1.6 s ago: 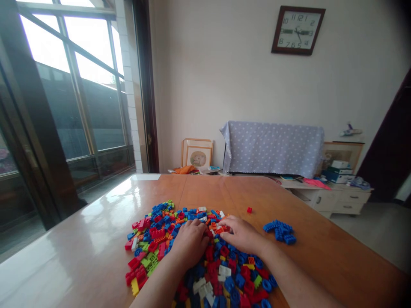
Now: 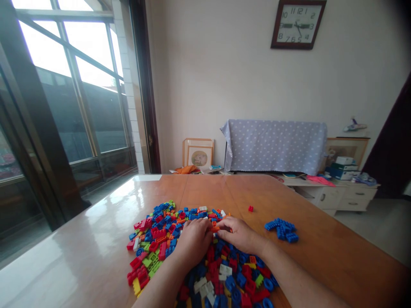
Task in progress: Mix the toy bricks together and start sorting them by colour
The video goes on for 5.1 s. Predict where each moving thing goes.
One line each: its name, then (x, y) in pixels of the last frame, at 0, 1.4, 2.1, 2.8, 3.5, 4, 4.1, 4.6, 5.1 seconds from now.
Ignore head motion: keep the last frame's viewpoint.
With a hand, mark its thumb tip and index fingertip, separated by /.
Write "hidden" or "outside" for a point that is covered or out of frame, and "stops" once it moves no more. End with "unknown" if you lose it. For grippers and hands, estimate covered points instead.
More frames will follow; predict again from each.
orange toy brick: (216, 228) (225, 203) stops
left hand: (210, 232)/(212, 232) (210, 235)/(209, 222) (209, 235)/(209, 224) (209, 235)/(206, 231) (207, 235)/(203, 234) (209, 236)/(206, 232) (209, 236)/(207, 232) (205, 236)/(208, 233) (206, 234)/(209, 234)
right hand: (218, 232)/(218, 234) (227, 202)/(227, 203) (210, 214)/(206, 204) (217, 228)/(206, 212) (217, 216)/(213, 212) (229, 223)/(224, 221) (233, 223)/(229, 223) (248, 227)/(245, 227) (246, 226)/(242, 227)

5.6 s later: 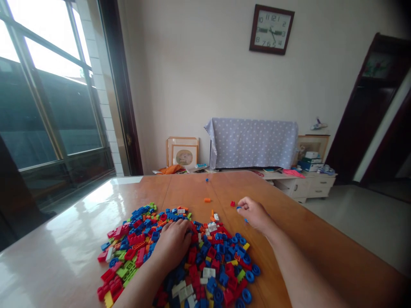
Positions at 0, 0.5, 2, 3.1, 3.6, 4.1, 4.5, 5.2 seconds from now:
left hand: (188, 234)/(191, 235) (189, 233)/(191, 234) (186, 226)/(190, 220) (199, 225)/(197, 225) (195, 225)/(194, 226) (191, 228)/(192, 228) (192, 234)/(195, 231) (190, 238)/(191, 235)
right hand: (239, 210)/(239, 207) (256, 212)/(255, 213) (230, 218)/(231, 221) (252, 223)/(250, 221) (243, 217)/(240, 217) unknown

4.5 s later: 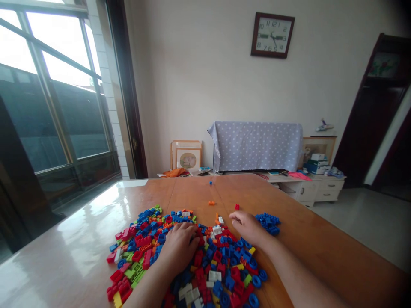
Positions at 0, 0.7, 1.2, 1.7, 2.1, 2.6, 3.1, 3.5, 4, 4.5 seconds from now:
slim orange toy brick: (217, 216) (217, 216) (213, 213) (214, 206) stops
red toy brick: hidden hidden hidden hidden hidden hidden hidden hidden (208, 228) (240, 213)
left hand: (198, 236)/(201, 233) (196, 240)/(196, 238) (193, 239)/(191, 240) (194, 239)/(191, 239) (197, 242)/(192, 238) (195, 242)/(194, 237) (190, 231)/(191, 235) (196, 245)/(202, 243) (205, 236)/(210, 230) (203, 231)/(205, 221)
right hand: (235, 222)/(229, 219) (226, 222)/(220, 222) (217, 215)/(217, 214) (216, 205)/(217, 202) (234, 192)/(234, 189) (231, 214)/(230, 214) (231, 228)/(230, 229) (225, 231)/(225, 234) (208, 234)/(204, 227) (241, 215)/(238, 207)

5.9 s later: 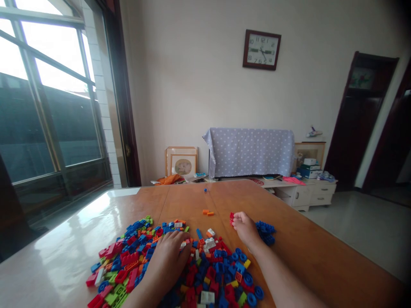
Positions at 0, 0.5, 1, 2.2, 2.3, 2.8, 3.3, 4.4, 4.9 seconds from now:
pile of mixed toy bricks: (175, 269) (175, 269) (175, 269) (175, 269) (175, 269) (175, 269) (175, 269) (180, 278) (179, 278)
blue toy brick: hidden hidden hidden hidden hidden (190, 223) (224, 223) hidden hidden
left hand: (190, 243)/(192, 240) (192, 248)/(193, 246) (201, 257)/(198, 259) (170, 233)/(173, 226) (170, 234)/(172, 229) (193, 220)/(188, 224) (220, 225)/(214, 225) outside/(249, 267) outside/(264, 302)
right hand: (235, 220)/(232, 218) (233, 221)/(230, 216) (221, 232)/(217, 232) (219, 247)/(220, 256) (220, 248)/(220, 255) (219, 238)/(212, 229) (224, 230)/(220, 215) (238, 219)/(234, 214) (227, 228)/(223, 225)

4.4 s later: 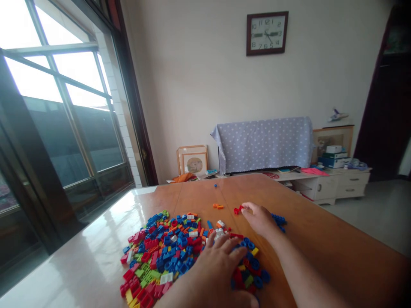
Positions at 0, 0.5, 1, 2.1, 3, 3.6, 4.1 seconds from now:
pile of mixed toy bricks: (193, 260) (193, 260) (194, 259) (195, 259) (188, 257) (184, 265) (188, 261)
left hand: outside/(252, 251) (267, 303)/(268, 282) (255, 286)/(256, 271) outside/(263, 292) (261, 272)/(251, 266) (207, 307)/(206, 264) outside/(197, 262)
right hand: (244, 210)/(242, 206) (234, 218)/(231, 216) (225, 220)/(221, 225) (226, 217)/(223, 224) (239, 202)/(234, 204) (217, 294)/(214, 251) outside/(202, 255)

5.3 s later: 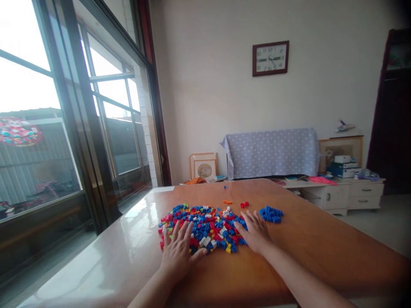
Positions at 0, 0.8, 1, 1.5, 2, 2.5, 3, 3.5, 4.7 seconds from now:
left hand: (201, 250)/(193, 224) (202, 242)/(191, 222) (202, 240)/(191, 221) (195, 226)/(189, 214) (202, 206)/(203, 203) (199, 214)/(204, 212) (191, 203)/(193, 201) (201, 209)/(203, 211) (203, 212)/(205, 212)
right hand: (236, 225)/(241, 214) (231, 225)/(237, 218) (231, 224)/(236, 217) (239, 208)/(237, 208) (239, 207)/(238, 212) (238, 208)/(237, 213) (236, 208)/(236, 212) (227, 206)/(225, 205) (243, 206)/(243, 207)

